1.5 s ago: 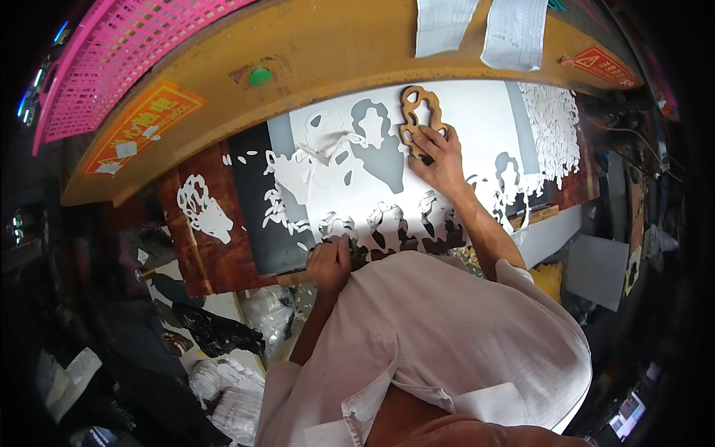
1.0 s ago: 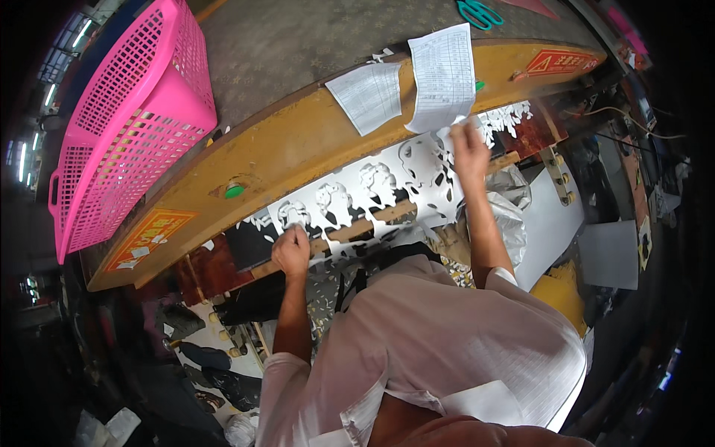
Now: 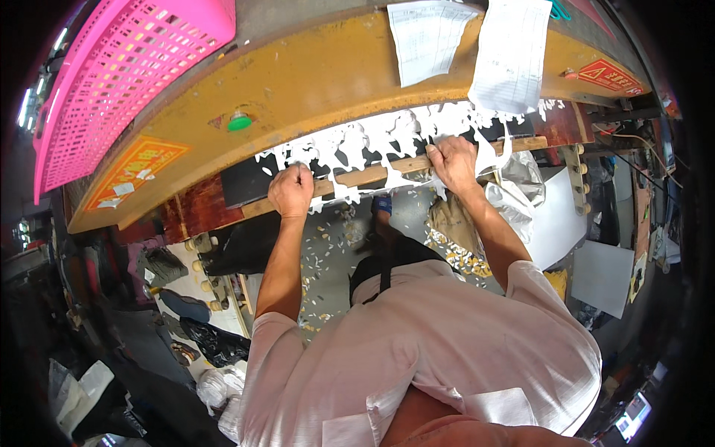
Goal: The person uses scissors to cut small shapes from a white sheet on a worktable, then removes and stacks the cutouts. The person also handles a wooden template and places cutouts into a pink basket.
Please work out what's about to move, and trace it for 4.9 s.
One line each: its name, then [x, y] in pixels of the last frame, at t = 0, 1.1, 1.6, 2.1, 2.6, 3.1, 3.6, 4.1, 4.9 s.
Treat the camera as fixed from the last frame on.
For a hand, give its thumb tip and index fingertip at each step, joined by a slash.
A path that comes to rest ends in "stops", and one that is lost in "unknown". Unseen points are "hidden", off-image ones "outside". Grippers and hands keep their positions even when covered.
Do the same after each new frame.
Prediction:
brown shaped cutting template: hidden [444, 191] [488, 158] [467, 168] [462, 146] hidden hidden hidden [382, 54]
large white sheet: [380, 145] [408, 210] [408, 210] [408, 210] [418, 198] [363, 156] [351, 143] [342, 145] [325, 54]
sliding red-brown table with cutting mat: [374, 156] [396, 200] [396, 200] [396, 200] [396, 200] [367, 162] [350, 155] [343, 153] [332, 69]
white openwork cutout: hidden [424, 171] [395, 202] [314, 196] [265, 180] stops
left hand: [304, 166]/[300, 178] [451, 241]/[433, 231] [398, 249]/[393, 261] [347, 264]/[346, 275] [359, 272]/[355, 281] [302, 183]/[301, 185] [303, 161]/[302, 164] [305, 163]/[304, 165] [405, 102]/[397, 110]
right hand: [431, 149]/[438, 151] [445, 211]/[445, 175] [478, 183]/[482, 151] [457, 205]/[459, 180] [463, 178]/[467, 155] [465, 107]/[483, 91] [422, 133]/[425, 133] [414, 136]/[419, 140] [380, 70]/[374, 53]

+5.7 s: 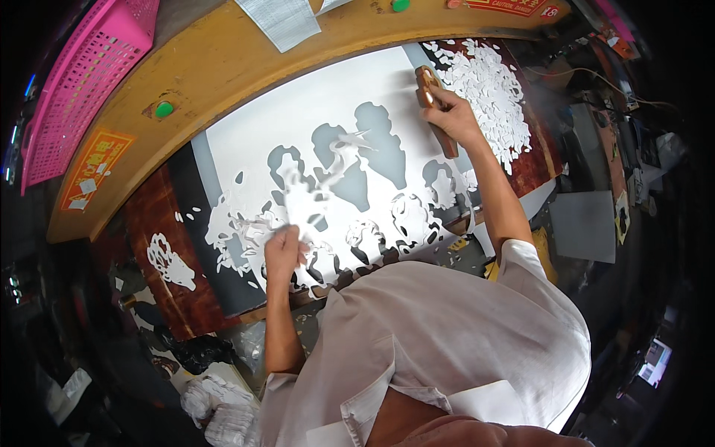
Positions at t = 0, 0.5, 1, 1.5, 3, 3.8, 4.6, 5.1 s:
brown shaped cutting template: [436, 112] [412, 100] [411, 116] [411, 116] [425, 173] [503, 191] [502, 201] [488, 194]
large white sheet: [330, 168] [330, 168] [350, 175] [386, 206] [356, 267] [364, 261] stops
sliding red-brown table with cutting mat: [335, 179] [335, 179] [360, 178] [401, 199] [375, 257] stops
white openwork cutout: [299, 201] [358, 304] stops
left hand: [294, 225]/[302, 237] [300, 231]/[307, 243] [321, 247]/[324, 255] [350, 251]/[346, 249] [416, 267]/[414, 267] [448, 262]/[442, 259] stops
right hand: [424, 113]/[427, 93] [405, 128]/[404, 100] [459, 110]/[465, 99] [468, 178]/[471, 162] [442, 209]/[448, 189] [528, 203]/[507, 186] [533, 210]/[500, 200] [480, 215]/[492, 182]

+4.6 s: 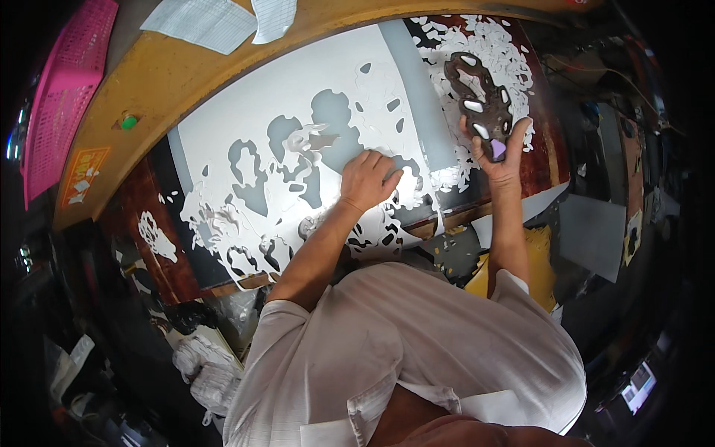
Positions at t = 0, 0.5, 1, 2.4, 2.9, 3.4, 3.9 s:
brown shaped cutting template: [480, 104] [456, 86] [440, 89] stops
left hand: [397, 171]/[389, 169] [399, 172]/[391, 167] [382, 155]/[377, 156] [380, 149]/[373, 152] [379, 150]/[376, 138] [376, 158]/[377, 146] [377, 158]/[377, 148]
right hand: [526, 120]/[479, 104] [449, 114]/[466, 81] [372, 96]/[367, 78] [383, 124]/[382, 122] [421, 180]/[418, 176] [404, 156]/[403, 127] [403, 150]/[408, 132]

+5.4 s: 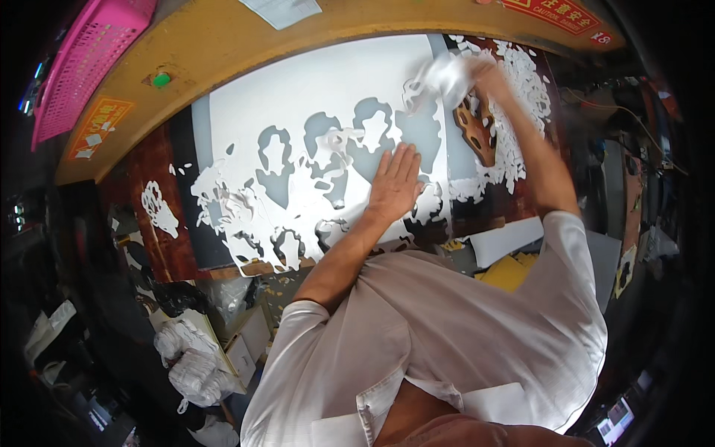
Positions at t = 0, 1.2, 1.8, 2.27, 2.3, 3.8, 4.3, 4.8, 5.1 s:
white openwork cutout: [304, 192] hidden hidden [221, 175] [226, 172] [206, 216] [207, 237] [242, 233] [168, 227]
white openwork cutout: [439, 80] [287, 150] [121, 211] [158, 202] [159, 202] [153, 227] stops
left hand: [421, 177]/[415, 149] [263, 190]/[277, 183] [166, 238]/[163, 234] [186, 213]/[169, 211] [184, 220]/[168, 216] [195, 228]/[201, 217] [199, 254]/[205, 239] [228, 251]/[234, 241] [163, 246]/[167, 232]
right hand: [471, 78]/[471, 76] [313, 125]/[303, 124] [130, 210]/[122, 206] [243, 188]/[235, 183] [255, 183]/[248, 177] [262, 150]/[274, 148] [255, 192]/[231, 187] [256, 202]/[250, 188] [204, 183]/[206, 176]

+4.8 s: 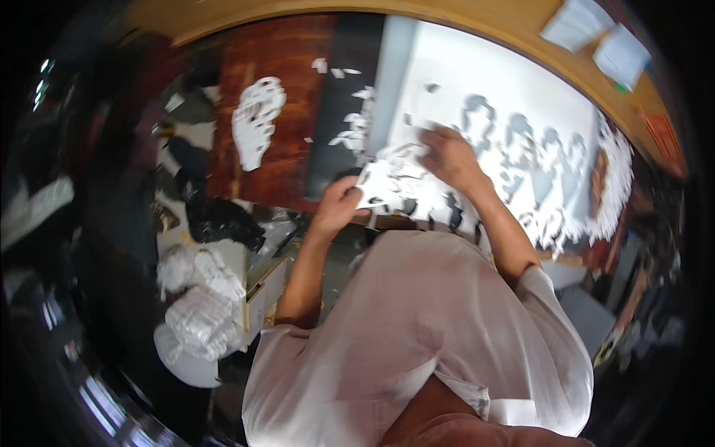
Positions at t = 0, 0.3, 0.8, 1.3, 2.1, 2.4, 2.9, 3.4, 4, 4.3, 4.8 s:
white openwork cutout: [409, 164] [409, 164] [409, 164] [409, 164] [423, 147] [385, 141] [254, 125] [342, 160] [349, 174] [263, 138] [255, 115]
white openwork cutout: [389, 179] [315, 125] [261, 119] [255, 122] [255, 122] [255, 122] [255, 122] [255, 122] [255, 122] hidden hidden
left hand: [360, 190]/[368, 182] [293, 146]/[303, 131] [252, 153]/[240, 152] [398, 178]/[388, 163] [418, 173]/[397, 142] [371, 154]/[375, 146] [234, 149]/[248, 145] [323, 148]/[335, 157] [317, 177]/[330, 186] [242, 165]/[258, 167] [262, 150]/[239, 137]
right hand: [428, 155]/[427, 137] [414, 104]/[413, 98] [389, 116]/[385, 113] [435, 173]/[437, 165] [465, 117]/[452, 115] [422, 108]/[405, 109] [282, 85]/[284, 76] [337, 158]/[331, 149] [383, 134]/[362, 154] [293, 95]/[291, 85] [397, 160]/[391, 153]

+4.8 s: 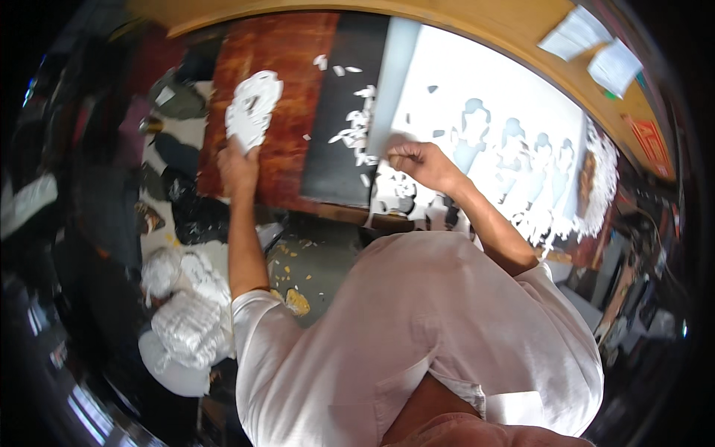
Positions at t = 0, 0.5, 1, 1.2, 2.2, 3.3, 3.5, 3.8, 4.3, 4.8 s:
large white sheet: [486, 134] [486, 134] [486, 134] [486, 134] [486, 134] [486, 134] [486, 134] [482, 142] [488, 140] [477, 149]
white openwork cutout: [425, 121] [425, 121] [425, 121] [425, 121] [421, 124] [420, 125] [420, 125] [507, 71] outside [249, 114]
left hand: [257, 148]/[234, 134] [394, 159]/[385, 150] [405, 146]/[393, 153] [405, 144]/[384, 134] [405, 136]/[408, 138] [410, 104]/[412, 118] [403, 105]/[411, 126] [400, 116]/[405, 131] [413, 110]/[413, 123] [420, 107]/[421, 117]
right hand: [397, 161]/[391, 154] [447, 165]/[445, 147] [426, 162]/[422, 143] [425, 160]/[421, 144] [432, 128]/[424, 126] [437, 187]/[428, 162] [428, 169]/[423, 137] [528, 65]/[519, 71] outside [233, 94]/[232, 79]

